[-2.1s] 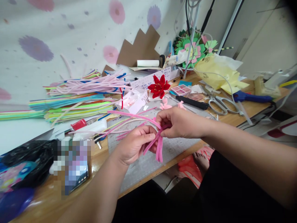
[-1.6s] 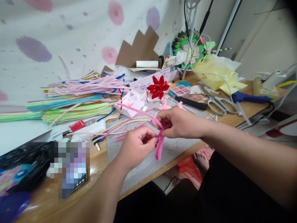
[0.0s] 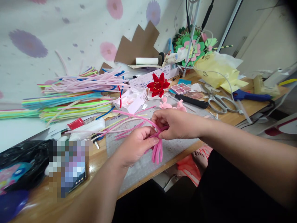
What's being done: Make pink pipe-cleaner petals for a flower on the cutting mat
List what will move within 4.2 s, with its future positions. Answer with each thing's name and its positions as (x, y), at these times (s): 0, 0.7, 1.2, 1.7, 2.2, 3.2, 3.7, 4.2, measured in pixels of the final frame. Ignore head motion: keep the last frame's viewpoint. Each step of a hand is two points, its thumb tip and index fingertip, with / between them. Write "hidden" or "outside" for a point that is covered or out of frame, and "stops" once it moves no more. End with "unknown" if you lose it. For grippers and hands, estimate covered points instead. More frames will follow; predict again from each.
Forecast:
pink pipe-cleaner petal: (158, 142) (158, 142) (158, 139) (157, 136) (155, 133) (158, 130) (160, 129) (146, 115)
left hand: (160, 139)/(159, 141) (159, 139)/(158, 144) (163, 137)/(160, 140) (164, 134)/(162, 137) (162, 138)/(159, 140) (157, 134)/(161, 140) (158, 135)/(158, 144) (147, 122)/(152, 130)
right hand: (162, 137)/(157, 130) (161, 134)/(159, 129) (160, 133)/(159, 130) (161, 128)/(158, 126) (161, 128)/(166, 129) (164, 125)/(162, 128) (164, 121)/(163, 123) (165, 112)/(165, 119)

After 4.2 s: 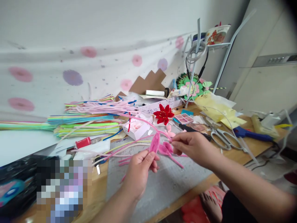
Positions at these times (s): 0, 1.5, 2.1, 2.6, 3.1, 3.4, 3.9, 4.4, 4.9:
pink pipe-cleaner petal: (155, 144) (160, 150) (162, 158) (159, 158) (161, 160) (159, 161) (160, 158) (160, 167) (159, 162)
left hand: (155, 152)/(159, 160) (159, 157)/(159, 167) (160, 161)/(159, 171) (159, 159)/(158, 169) (162, 163)/(162, 173) (162, 163)/(163, 172) (161, 158)/(163, 166) (160, 168)/(161, 176) (155, 159)/(152, 156)
right hand: (172, 144)/(172, 150) (164, 139)/(159, 143) (164, 156)/(162, 164) (163, 157)/(159, 161) (164, 158)/(157, 160) (163, 160)/(159, 164) (165, 154)/(165, 163) unknown

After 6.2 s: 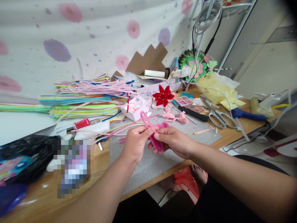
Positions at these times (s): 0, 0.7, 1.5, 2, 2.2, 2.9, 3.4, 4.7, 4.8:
pink pipe-cleaner petal: (155, 138) (153, 137) (154, 136) (154, 139) (154, 140) (156, 136) (157, 139) (155, 158) (154, 158)
left hand: (156, 128)/(158, 129) (151, 125)/(153, 127) (154, 129)/(154, 135) (154, 128)/(155, 131) (155, 129)/(155, 132) (157, 130)/(160, 128) (160, 133)/(162, 139) (168, 151)/(168, 156) (168, 150)/(167, 157)
right hand: (152, 136)/(154, 144) (151, 140)/(156, 150) (149, 141)/(156, 147) (153, 135)/(157, 145) (153, 136)/(159, 145) (151, 135)/(159, 144) (159, 130)/(161, 135) (166, 148)/(164, 150) (166, 147)/(166, 151)

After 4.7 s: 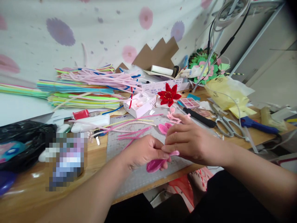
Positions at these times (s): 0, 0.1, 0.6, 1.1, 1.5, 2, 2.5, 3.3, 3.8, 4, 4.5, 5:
pink pipe-cleaner petal: (157, 163) (157, 163) (158, 161) (159, 157) (162, 140) (163, 139) (161, 155) (159, 139) (168, 150) (160, 143) (162, 141) (164, 138)
left hand: (173, 156)/(171, 162) (173, 156)/(170, 162) (172, 153)/(170, 159) (174, 147)/(171, 155) (164, 145)/(165, 153) (163, 144)/(162, 151) (170, 149)/(173, 156) (159, 134)/(160, 144) (172, 153)/(172, 165) (164, 140)/(166, 151) (161, 141)/(160, 150) (164, 140)/(166, 150)
right hand: (172, 153)/(168, 155) (172, 153)/(170, 156) (171, 149)/(170, 153) (172, 147)/(170, 150) (170, 141)/(170, 146) (169, 137)/(167, 138) (166, 139)/(165, 142) (163, 141)/(166, 145) (165, 142)/(171, 143) (165, 140)/(167, 143) (163, 139)/(167, 144) (164, 137)/(169, 141)

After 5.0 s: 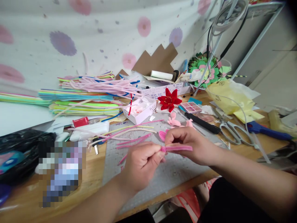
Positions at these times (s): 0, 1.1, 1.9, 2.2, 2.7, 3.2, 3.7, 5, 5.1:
pink pipe-cleaner petal: (163, 150) hidden (157, 180) (157, 177) (163, 148) (150, 152) (156, 154) (155, 144) (156, 145)
left hand: (164, 152)/(166, 164) (159, 154)/(157, 160) (171, 177)/(174, 187) (168, 170)/(172, 179) (163, 150)/(162, 165) (156, 141)/(160, 146) (160, 142)/(162, 151) (153, 136)/(152, 142) (153, 136)/(153, 142)
right hand: (163, 150)/(168, 153) (163, 152)/(167, 156) (174, 174)/(164, 173) (170, 169)/(164, 166) (164, 148)/(165, 151) (164, 142)/(160, 134) (159, 140)/(160, 142) (158, 139)/(159, 144) (157, 140)/(157, 145)

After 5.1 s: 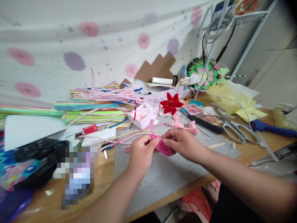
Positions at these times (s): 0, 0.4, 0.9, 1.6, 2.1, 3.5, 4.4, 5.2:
pink pipe-cleaner petal: (162, 146) (163, 146) (165, 146) (165, 146) (166, 146) (161, 139) (168, 142) (172, 137)
left hand: (159, 138)/(159, 143) (161, 139)/(161, 144) (162, 141)/(163, 143) (162, 141)/(164, 142) (163, 142)/(164, 140) (156, 136)/(157, 141) (165, 144)/(163, 148) (171, 145)/(170, 150)
right hand: (163, 141)/(163, 145) (164, 142)/(165, 147) (167, 143)/(167, 146) (165, 145)/(165, 150) (164, 145)/(166, 150) (165, 136)/(168, 139) (170, 133)/(172, 137) (177, 124)/(179, 129)

